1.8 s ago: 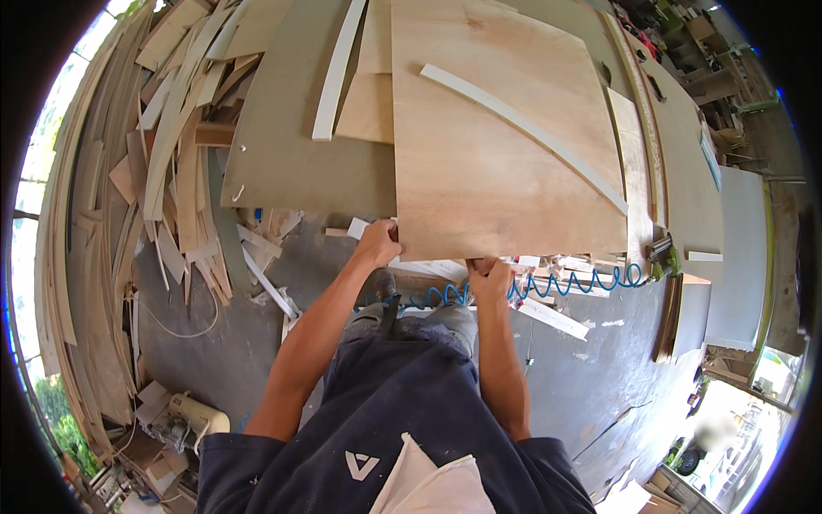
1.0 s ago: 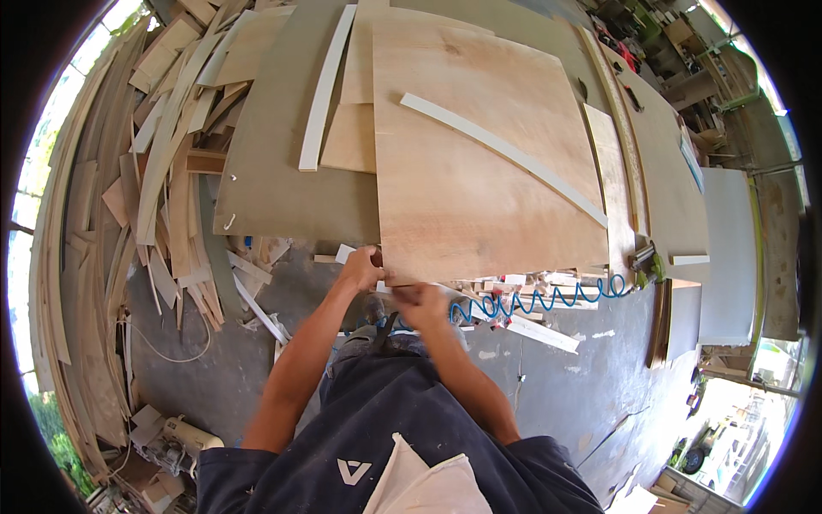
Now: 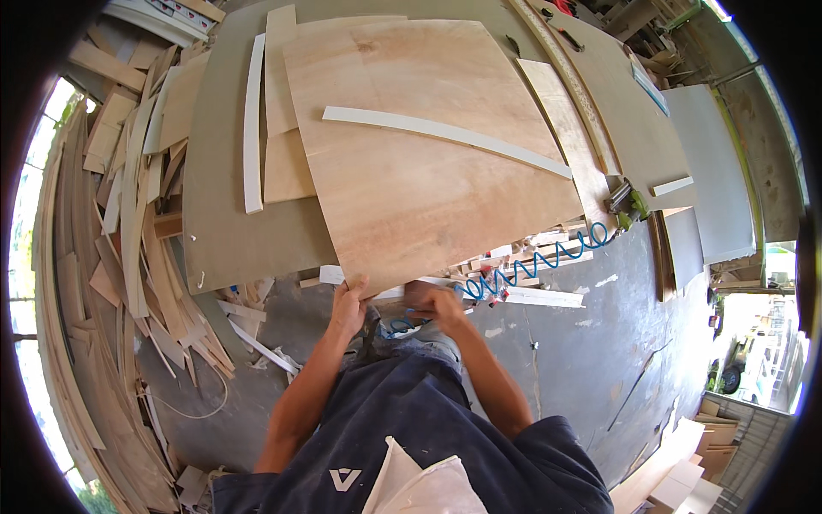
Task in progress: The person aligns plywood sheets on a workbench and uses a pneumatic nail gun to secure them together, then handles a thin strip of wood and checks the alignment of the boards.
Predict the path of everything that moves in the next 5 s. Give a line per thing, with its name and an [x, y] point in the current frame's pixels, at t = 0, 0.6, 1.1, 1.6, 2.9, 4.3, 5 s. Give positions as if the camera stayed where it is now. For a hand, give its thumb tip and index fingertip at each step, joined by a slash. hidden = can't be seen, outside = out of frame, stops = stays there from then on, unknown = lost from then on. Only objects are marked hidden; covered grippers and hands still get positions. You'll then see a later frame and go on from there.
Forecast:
large plywood sheet: [421, 148] [432, 146] [399, 140] [406, 137] [407, 134] [405, 119] [405, 119]
white-faced wood strip: [452, 132] [452, 132] [452, 132] [452, 132] [452, 132] [431, 246] [436, 244]
red and blue sanding block: [419, 294] [441, 239] [412, 197] [313, 285] [600, 180] stops
left hand: [364, 277]/[368, 271] [305, 267]/[315, 256] [302, 278]/[300, 271] [297, 278]/[310, 274] [361, 269]/[367, 266] [325, 258]/[342, 237] [325, 274]/[330, 269]
right hand: [425, 303]/[420, 296] [419, 279]/[413, 244] [404, 231]/[411, 210] [331, 279]/[314, 264] [598, 187]/[598, 187] [528, 235]/[525, 242] [546, 220]/[543, 222]

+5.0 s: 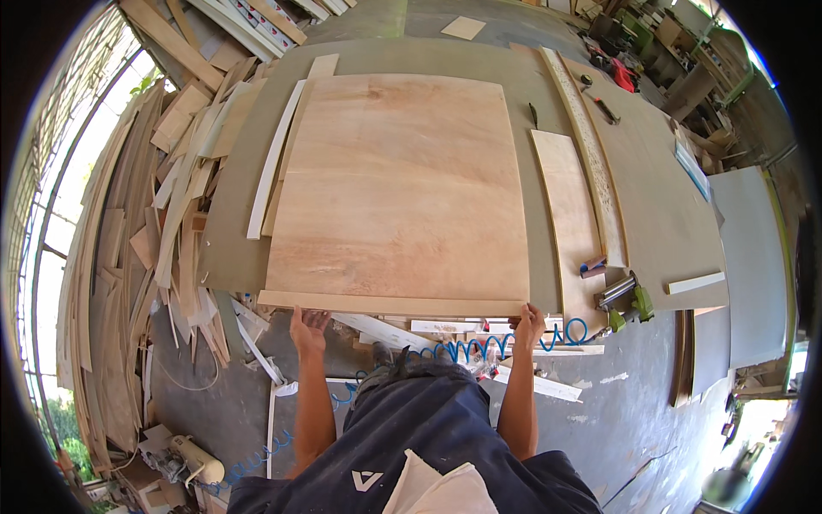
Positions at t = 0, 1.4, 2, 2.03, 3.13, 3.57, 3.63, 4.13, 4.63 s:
white-faced wood strip: [393, 306] [417, 291] [408, 301] [409, 302] [404, 303] [404, 304] [403, 304] [407, 304] hidden
left hand: [297, 306]/[305, 304] [291, 278]/[284, 276] [283, 302]/[274, 288] [282, 303]/[274, 288] [280, 302]/[277, 294] [286, 303]/[274, 285] [286, 302]/[276, 286] stops
right hand: [524, 305]/[523, 306] [541, 289]/[548, 274] [533, 305]/[542, 290] [534, 305]/[542, 291] [538, 304]/[541, 301] [538, 291]/[542, 296] [538, 291]/[542, 296] [541, 293]/[544, 297] [537, 299]/[544, 286]

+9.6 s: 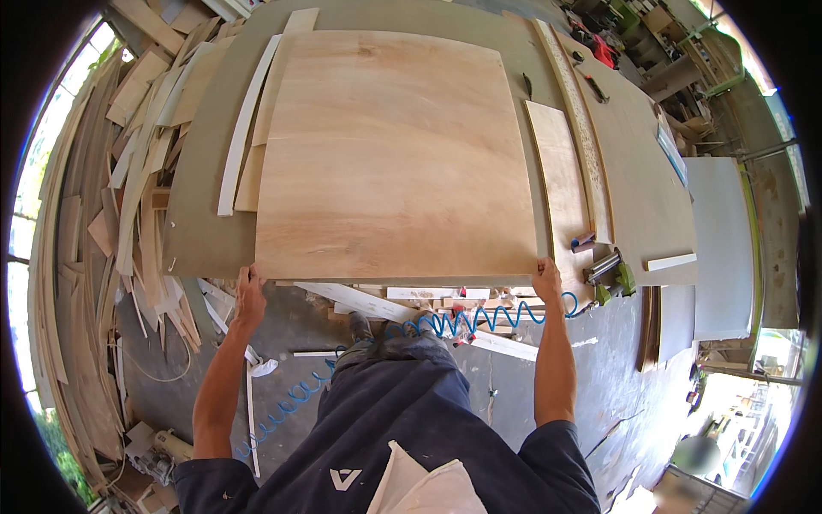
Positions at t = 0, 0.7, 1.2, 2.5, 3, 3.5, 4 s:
large plywood sheet: [394, 152] [398, 149] [394, 142] [396, 152] [412, 149] [424, 151] [450, 155]
left hand: [256, 283]/[256, 266] [258, 286]/[256, 263] [262, 288]/[257, 263] [260, 267]/[261, 268] [241, 264]/[240, 268] [710, 505]/[741, 478] [529, 270]/[538, 254]
right hand: [536, 271]/[539, 261] [540, 274]/[539, 251] [542, 272]/[543, 256] [531, 260]/[533, 269] [518, 260]/[519, 268] [518, 262]/[521, 271] [516, 261]/[516, 266]

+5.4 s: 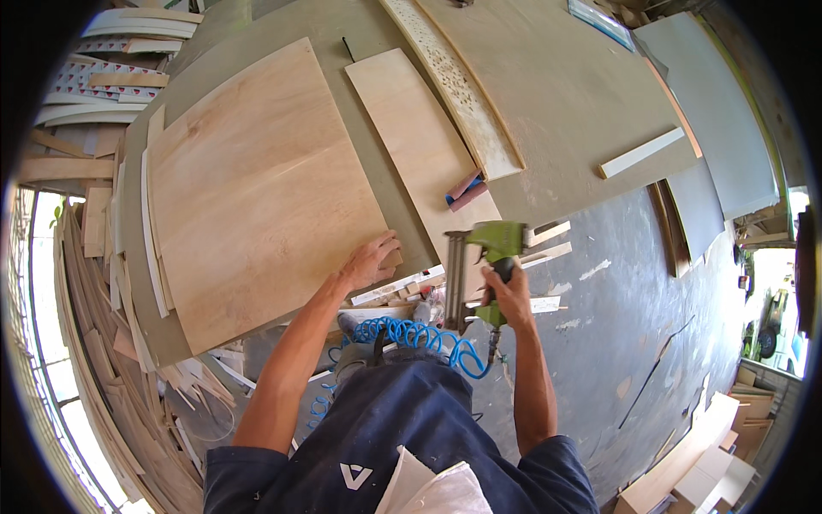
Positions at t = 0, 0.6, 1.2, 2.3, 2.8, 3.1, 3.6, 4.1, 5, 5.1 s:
green pneumatic nail gun: [485, 263] [443, 274] [443, 274] [447, 284] [426, 273] [427, 272] [425, 270] [422, 262] [420, 302] [390, 302]
blue coiled air hose: [414, 335] [393, 345] [392, 345] [398, 347] [407, 349] [408, 349] [409, 348] [410, 349] [362, 355] [348, 359]
left hand: [391, 271]/[398, 247] [391, 271]/[397, 246] [392, 270]/[399, 246] [395, 266]/[403, 246] [395, 263]/[405, 237] [396, 267]/[407, 239] [399, 268]/[407, 236] [398, 270]/[405, 233] [266, 322]/[255, 306] [249, 330]/[238, 315]
right hand: [485, 268]/[490, 273] [444, 281]/[447, 285] [442, 285]/[447, 288] [444, 297]/[446, 300] [426, 290]/[430, 291] [427, 289]/[431, 290] [427, 287]/[431, 286] [424, 277]/[428, 278] [426, 310]/[432, 312] [403, 313]/[407, 312]

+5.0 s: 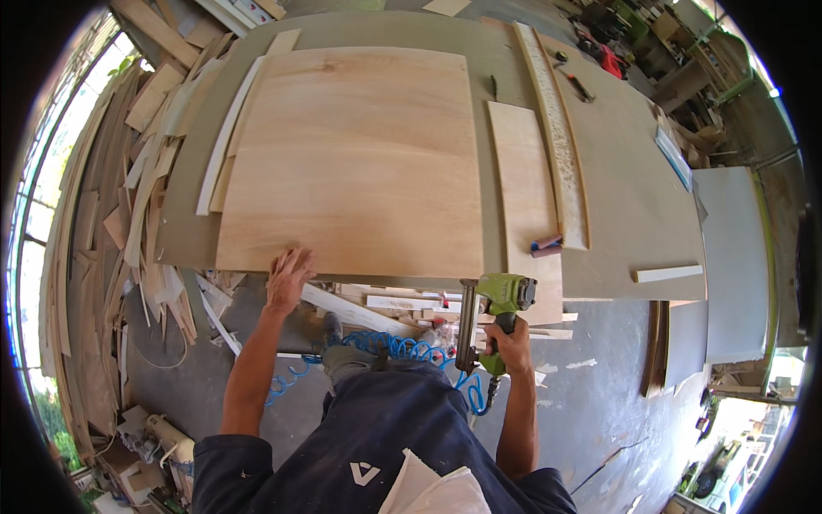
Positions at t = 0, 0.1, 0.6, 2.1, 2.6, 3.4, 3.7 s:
green pneumatic nail gun: [497, 314] [476, 304] [322, 272] [258, 266] stops
blue coiled air hose: [398, 347] [381, 345] [284, 337] [258, 333] [259, 329] stops
left hand: [311, 276]/[311, 255] [287, 275]/[285, 255] [237, 275]/[235, 258] [245, 283]/[246, 259] stops
right hand: [489, 325]/[492, 328] [471, 319]/[474, 320] [322, 290]/[328, 285] [258, 281]/[266, 280] [261, 281]/[269, 281] [260, 280]/[268, 275] [259, 279]/[266, 273]

